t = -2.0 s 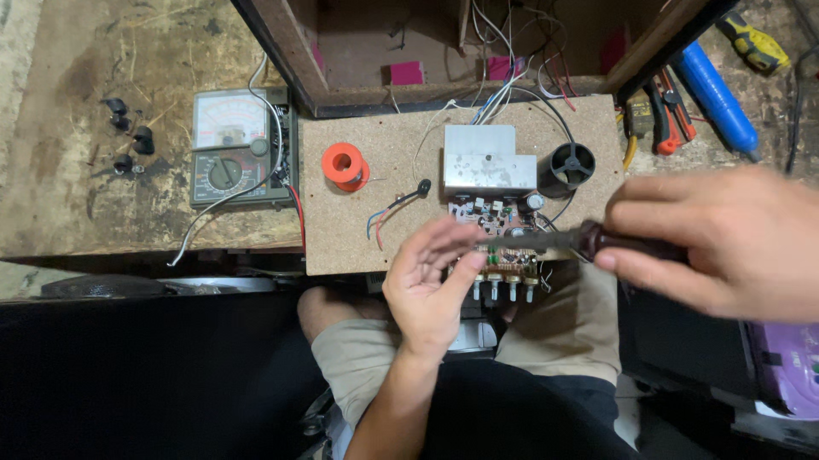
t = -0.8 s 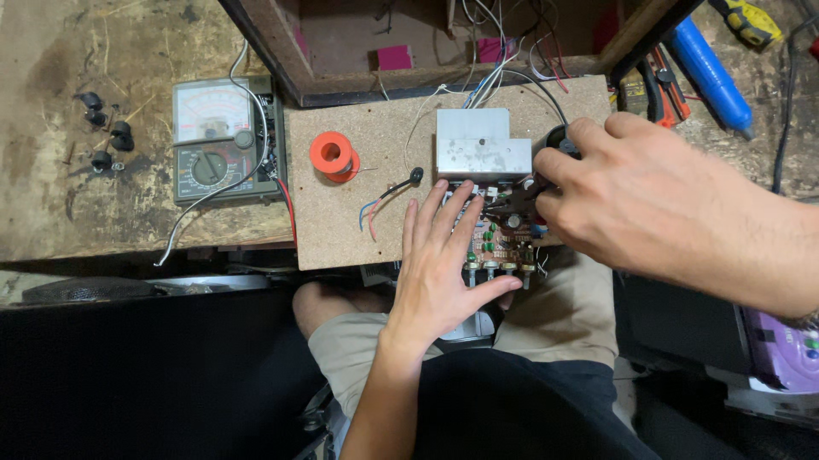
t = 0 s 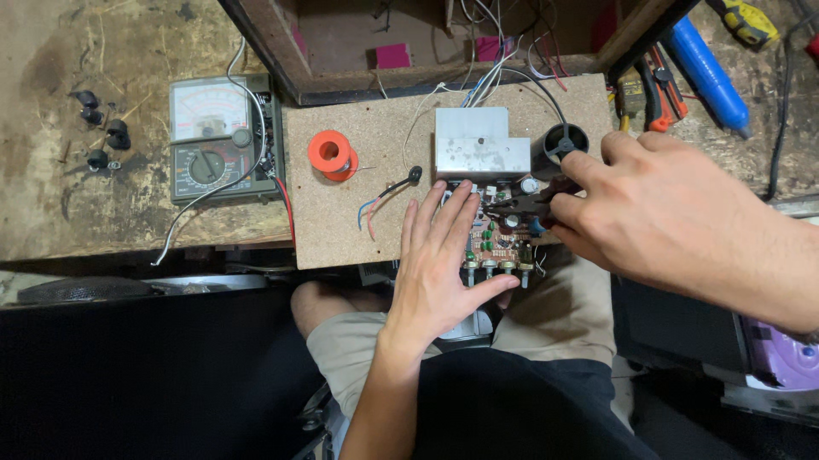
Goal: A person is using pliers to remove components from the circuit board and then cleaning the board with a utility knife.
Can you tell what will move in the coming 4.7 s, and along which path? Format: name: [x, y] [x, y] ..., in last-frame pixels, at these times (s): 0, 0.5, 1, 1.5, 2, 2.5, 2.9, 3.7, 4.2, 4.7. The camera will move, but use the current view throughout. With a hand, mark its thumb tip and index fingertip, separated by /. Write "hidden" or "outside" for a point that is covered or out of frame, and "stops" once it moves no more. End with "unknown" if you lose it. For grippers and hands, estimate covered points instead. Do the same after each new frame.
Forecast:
pliers with dark red handles: [540, 203] [540, 204] [534, 207] [529, 205] [539, 205] [721, 147] [717, 149] [693, 127] [651, 142] [651, 142]
circuit board with heatsink and wires: [491, 218] [491, 218] [491, 218] [491, 218] [491, 218] [493, 217] [503, 198] [425, 185] [463, 209] [483, 227]
left hand: [515, 281]/[477, 197] [516, 281]/[477, 197] [515, 280]/[477, 198] [515, 282]/[478, 198] [524, 296]/[483, 194] [477, 273]/[488, 211] [479, 258]/[493, 193] [441, 246]/[433, 203] [483, 258]/[470, 216] [469, 259]/[468, 237]
right hand: [551, 237]/[587, 216] [557, 240]/[590, 217] [562, 225]/[580, 228] [559, 223]/[578, 223] [574, 211]/[594, 217] [718, 178]/[729, 161] [718, 174]/[710, 162] [690, 159]/[695, 151] [675, 210]/[668, 168] [556, 217]/[565, 164]

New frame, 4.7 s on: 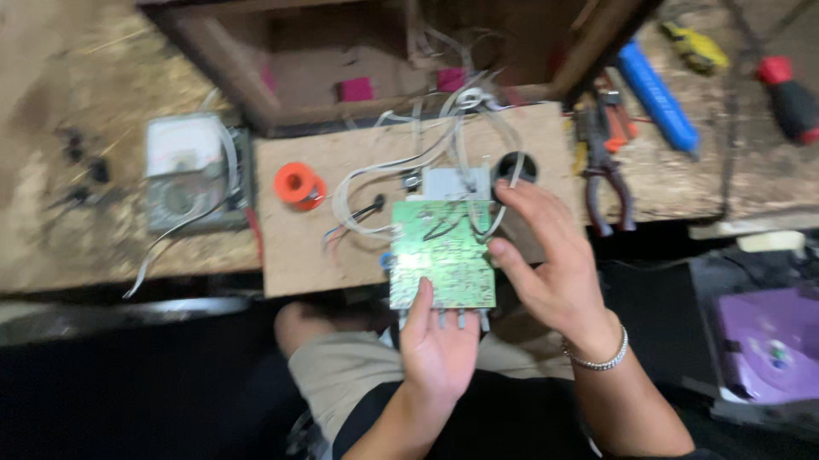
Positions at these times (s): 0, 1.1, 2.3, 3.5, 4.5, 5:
black and orange utility knife: [614, 115] [665, 195] [578, 221] [547, 159] [548, 160] [554, 162]
left hand: [426, 282]/[429, 258] [445, 281]/[434, 250] [446, 282]/[433, 248] [451, 285]/[432, 249] stops
right hand: [494, 244]/[501, 194] [663, 209]/[679, 153] [493, 235]/[460, 230] [476, 230]/[455, 228] [478, 227]/[453, 227] [484, 222]/[456, 225]

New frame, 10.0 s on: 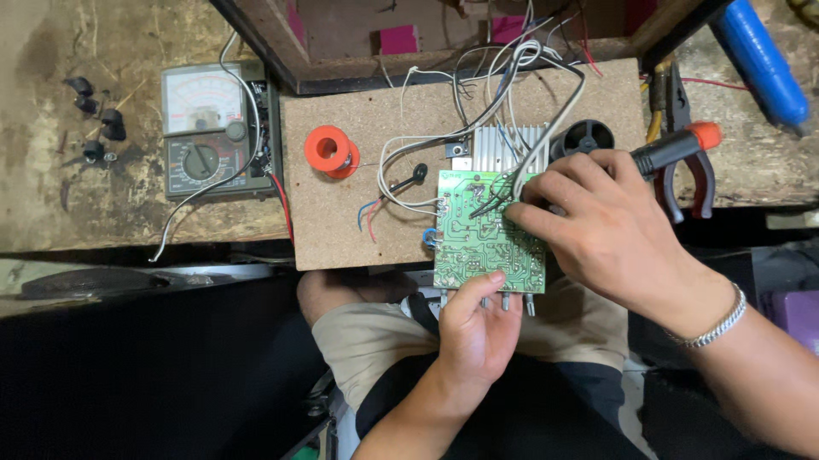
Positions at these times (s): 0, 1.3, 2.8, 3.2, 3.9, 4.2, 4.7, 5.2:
black and orange utility knife: [655, 155] [662, 154] [665, 159] [665, 167] [665, 171] [665, 175] [667, 177] [672, 175]
left hand: [502, 276]/[478, 223] [500, 277]/[477, 235] [500, 277]/[486, 231] [500, 278]/[485, 233] [500, 277]/[490, 242] [500, 277]/[491, 240] [499, 276]/[491, 239] [500, 277]/[484, 232]
right hand: [551, 207]/[518, 210] [553, 227]/[523, 215] [557, 213]/[521, 211] [556, 219]/[521, 211] [556, 219]/[522, 213] [548, 218]/[520, 214] [553, 220]/[522, 211] [559, 223]/[527, 215]

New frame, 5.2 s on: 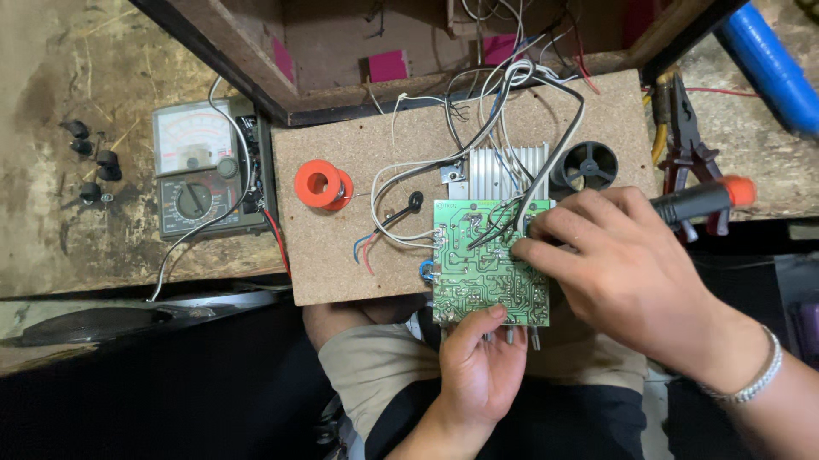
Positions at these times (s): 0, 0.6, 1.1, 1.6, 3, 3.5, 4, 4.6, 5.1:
black and orange utility knife: [678, 206] [663, 188] [649, 168] [627, 146] [688, 243] [681, 236] [649, 167] [654, 164] [633, 136]
left hand: [501, 310]/[484, 261] [503, 309]/[476, 259] [499, 306]/[476, 261] [496, 304]/[478, 260] [500, 306]/[478, 253] [501, 306]/[483, 250] [503, 306]/[481, 253] [503, 307]/[479, 259] [505, 307]/[487, 278]
right hand: [559, 256]/[525, 248] [540, 250]/[512, 241] [536, 255]/[508, 244] [535, 253]/[520, 251] [524, 257]/[510, 238] [523, 258]/[506, 241] [532, 241]/[505, 244] [541, 232]/[503, 234] [524, 236]/[498, 238]

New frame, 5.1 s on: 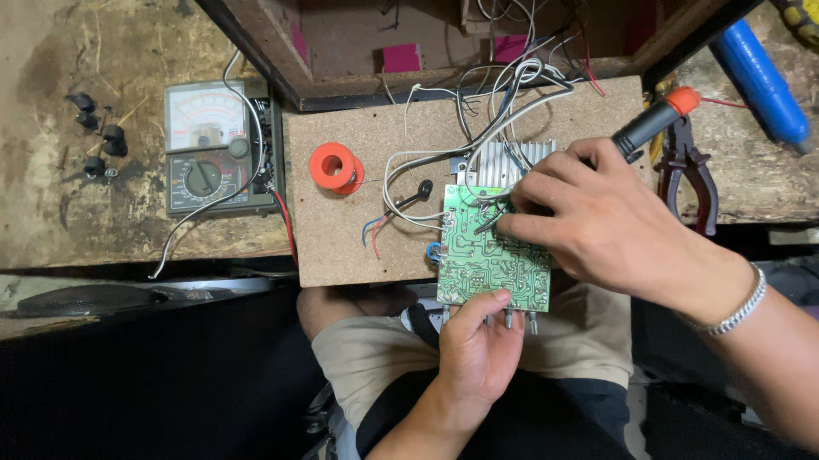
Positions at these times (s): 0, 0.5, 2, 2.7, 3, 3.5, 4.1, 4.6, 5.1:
black and orange utility knife: [640, 130] [630, 121] [635, 134] [625, 126] [624, 128] [623, 131] [627, 133] [624, 132] [621, 130]
left hand: [508, 294]/[491, 266] [505, 294]/[487, 261] [487, 281]/[471, 253] [499, 291]/[474, 248] stops

